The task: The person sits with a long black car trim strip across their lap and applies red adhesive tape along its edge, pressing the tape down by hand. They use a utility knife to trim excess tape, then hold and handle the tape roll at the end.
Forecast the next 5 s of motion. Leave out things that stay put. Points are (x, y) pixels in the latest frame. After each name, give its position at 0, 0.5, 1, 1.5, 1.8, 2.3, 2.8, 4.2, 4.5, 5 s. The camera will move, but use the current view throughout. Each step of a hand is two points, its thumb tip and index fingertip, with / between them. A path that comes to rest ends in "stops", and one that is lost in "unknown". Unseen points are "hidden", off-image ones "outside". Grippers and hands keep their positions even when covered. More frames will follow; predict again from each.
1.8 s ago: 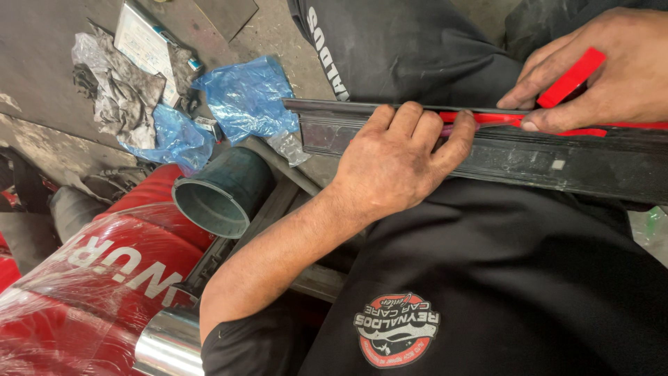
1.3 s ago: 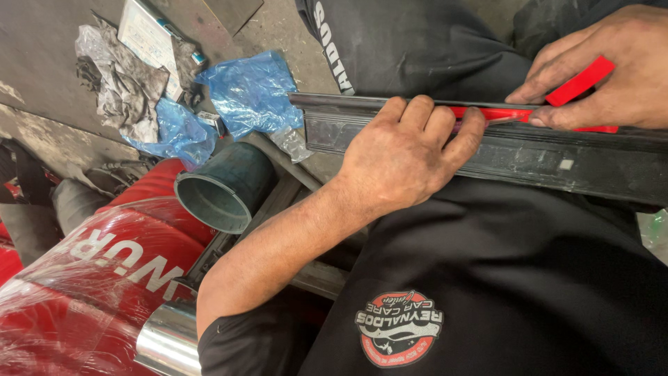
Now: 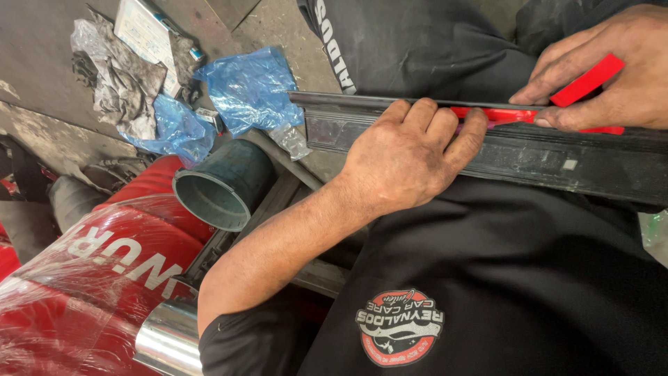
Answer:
long black car trim strip: (517, 150) (515, 150) (508, 150) (501, 148) (498, 147) (491, 147) (505, 144) (523, 154) (514, 152) (422, 202)
pink and red utility knife: (457, 127) (454, 126) (445, 128) (435, 125) (427, 124) (415, 122) (403, 166) (435, 123) (437, 116) (437, 116)
red adhesive tape strip: (588, 80) (588, 84) (587, 86) (588, 82) (590, 80) (592, 79) (597, 66) (586, 43) (584, 48) (529, 61)
left hand: (456, 148)/(479, 112) (453, 147)/(472, 107) (442, 148)/(462, 106) (427, 149)/(445, 105) (419, 145)/(438, 102) (405, 147)/(422, 99) (399, 176)/(416, 142) (487, 123)/(482, 126) (345, 146)/(340, 137) (272, 152)/(268, 146)
right hand: (542, 130)/(520, 106) (543, 127)/(524, 106) (549, 127)/(523, 105) (543, 129)/(525, 106) (546, 124)/(525, 106) (552, 124)/(526, 107) (548, 122)/(535, 99) (540, 104)/(538, 94) (549, 103)/(549, 93) (478, 81)/(491, 59)

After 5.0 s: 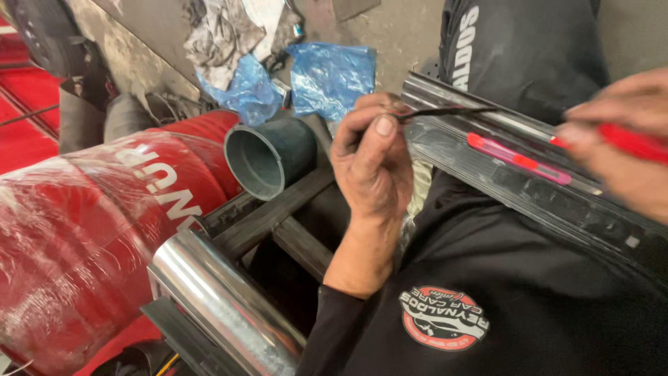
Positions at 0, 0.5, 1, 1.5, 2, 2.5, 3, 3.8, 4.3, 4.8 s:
long black car trim strip: (553, 188) (553, 188) (553, 188) (547, 173) (582, 173) (582, 173) (582, 173) (601, 174) stops
red adhesive tape strip: (626, 140) (509, 135) (501, 133) hidden hidden hidden outside (664, 128) (662, 123) (661, 119)
left hand: (387, 128)/(386, 123) (425, 115)/(421, 114) (396, 135)/(388, 89) (502, 166)/(533, 132) (362, 49)/outside (624, 43)/outside (610, 51)/outside (556, 105)/(565, 88) (572, 105)/(561, 92) (574, 99)/(563, 87)
right hand: (570, 141)/(588, 127) (460, 124)/(450, 86) (449, 127)/(442, 91) unknown

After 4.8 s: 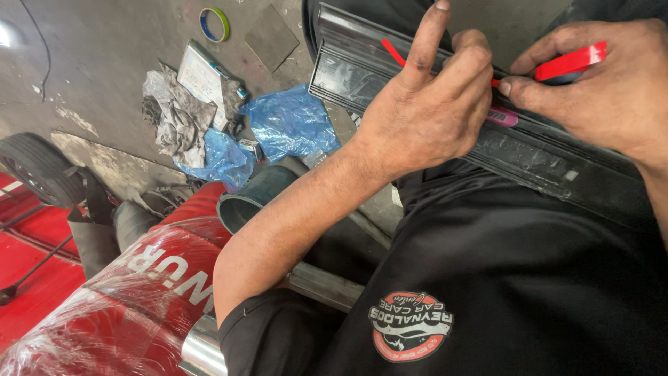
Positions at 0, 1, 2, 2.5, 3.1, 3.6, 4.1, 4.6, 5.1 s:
long black car trim strip: (527, 136) (525, 140) (521, 140) (479, 121) (474, 123) (468, 121) (473, 125) (475, 122) (487, 126)
red adhesive tape strip: (550, 70) (545, 72) (544, 63) (428, 105) (444, 105) (428, 81) (455, 98) (457, 94) (468, 84)
left hand: (464, 84)/(451, 76) (461, 89)/(448, 76) (452, 96)/(467, 78) (396, 137)/(395, 113) (381, 123)/(380, 99) (349, 86)/(337, 47) (408, 98)/(405, 76) (381, 99)/(387, 74) (391, 83)/(396, 61)
right hand: (506, 83)/(520, 65) (507, 89)/(521, 69) (512, 82)/(517, 67) (455, 122)/(445, 91) (477, 104)/(472, 94) (462, 94)/(462, 75) (491, 126)/(489, 103) (479, 110)/(482, 90) (511, 119)/(527, 91)

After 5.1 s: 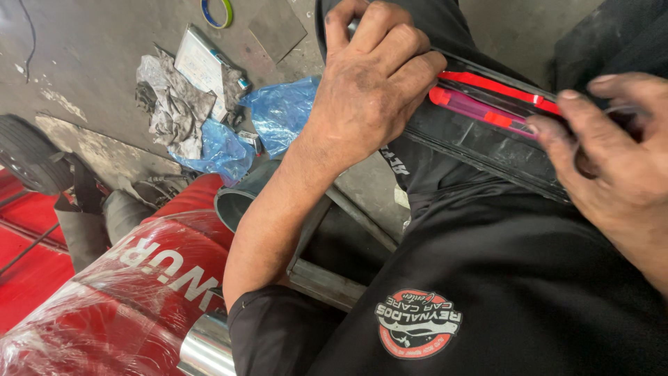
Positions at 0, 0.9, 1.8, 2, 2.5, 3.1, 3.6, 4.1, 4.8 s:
long black car trim strip: (522, 136) (513, 141) (509, 131) (505, 131) (502, 131) (504, 134) (519, 138) stops
red adhesive tape strip: (506, 91) (503, 88) (498, 80) (494, 81) (494, 78) (492, 73) (508, 86) (506, 85) (550, 135)
left hand: (424, 86)/(435, 64) (424, 76)/(437, 56) (406, 79)/(423, 48) (406, 82)/(419, 45) (405, 80)/(420, 42) (410, 73)/(421, 41) (403, 77)/(419, 46) (419, 83)/(437, 55) (462, 134)/(496, 122)
right hand: (543, 129)/(566, 101) (536, 126)/(538, 100) (526, 122)/(539, 106) (522, 127)/(534, 105) (520, 129)/(538, 102) (520, 118)/(525, 92) (544, 117)/(554, 95) (530, 108)/(546, 88) (506, 117)/(516, 87)

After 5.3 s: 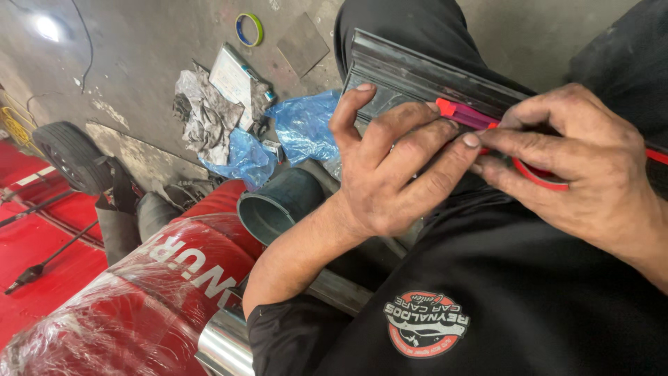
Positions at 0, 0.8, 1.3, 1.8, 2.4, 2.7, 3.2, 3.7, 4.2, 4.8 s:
long black car trim strip: (522, 136) (509, 143) (545, 151) (545, 151) (545, 151) (545, 151) (525, 145) (504, 145) (516, 152) (530, 149)
red adhesive tape strip: (524, 171) (483, 136) (477, 144) (638, 245) (534, 149) (543, 202) (510, 129) (501, 105) (503, 118) (499, 145)
left hand: (463, 153)/(479, 137) (441, 139)/(438, 88) (498, 157)/(482, 149) (491, 179)/(471, 163) (509, 191)/(511, 172) (522, 220)/(532, 198) (437, 149)/(441, 128) (425, 99)/(424, 78) (439, 156)/(438, 139) (442, 165)/(441, 150)
right hand: (482, 163)/(487, 127) (487, 151)/(499, 124) (507, 163)/(515, 136) (566, 212)/(592, 172) (576, 202)/(544, 182) (586, 211)/(560, 184) (551, 144)/(552, 119) (541, 125)/(541, 104) (541, 212)/(579, 197) (542, 136)/(557, 120)

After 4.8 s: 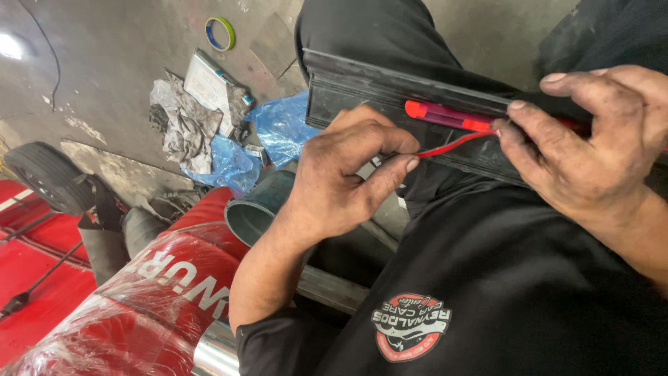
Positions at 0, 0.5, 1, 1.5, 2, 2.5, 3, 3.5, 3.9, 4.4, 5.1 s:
long black car trim strip: (496, 141) (477, 145) (505, 141) (487, 149) (434, 144) (432, 141) (424, 146) (424, 147) (428, 145) (471, 142) (485, 155)
red adhesive tape strip: (470, 137) (454, 133) (495, 78) (491, 77) (447, 98) (436, 81) (429, 74) (430, 78) (431, 74) (451, 92) (443, 92)
left hand: (414, 162)/(411, 147) (409, 160)/(405, 144) (427, 105)/(411, 97) (428, 94)/(414, 91) (400, 108)/(399, 88) (387, 64)/(357, 51) (379, 73)/(363, 60) (377, 80)/(365, 51) (389, 74)/(366, 47) (409, 105)/(410, 82) (468, 129)/(485, 97)
right hand: (512, 123)/(524, 108) (499, 122)/(506, 103) (574, 106)/(571, 87) (552, 99)/(569, 78) (474, 95)/(480, 77) (466, 96)/(472, 81) (463, 93)/(469, 79) (459, 93)/(467, 79) (472, 89)/(476, 81) (508, 117)/(520, 106) (514, 120)/(524, 112)

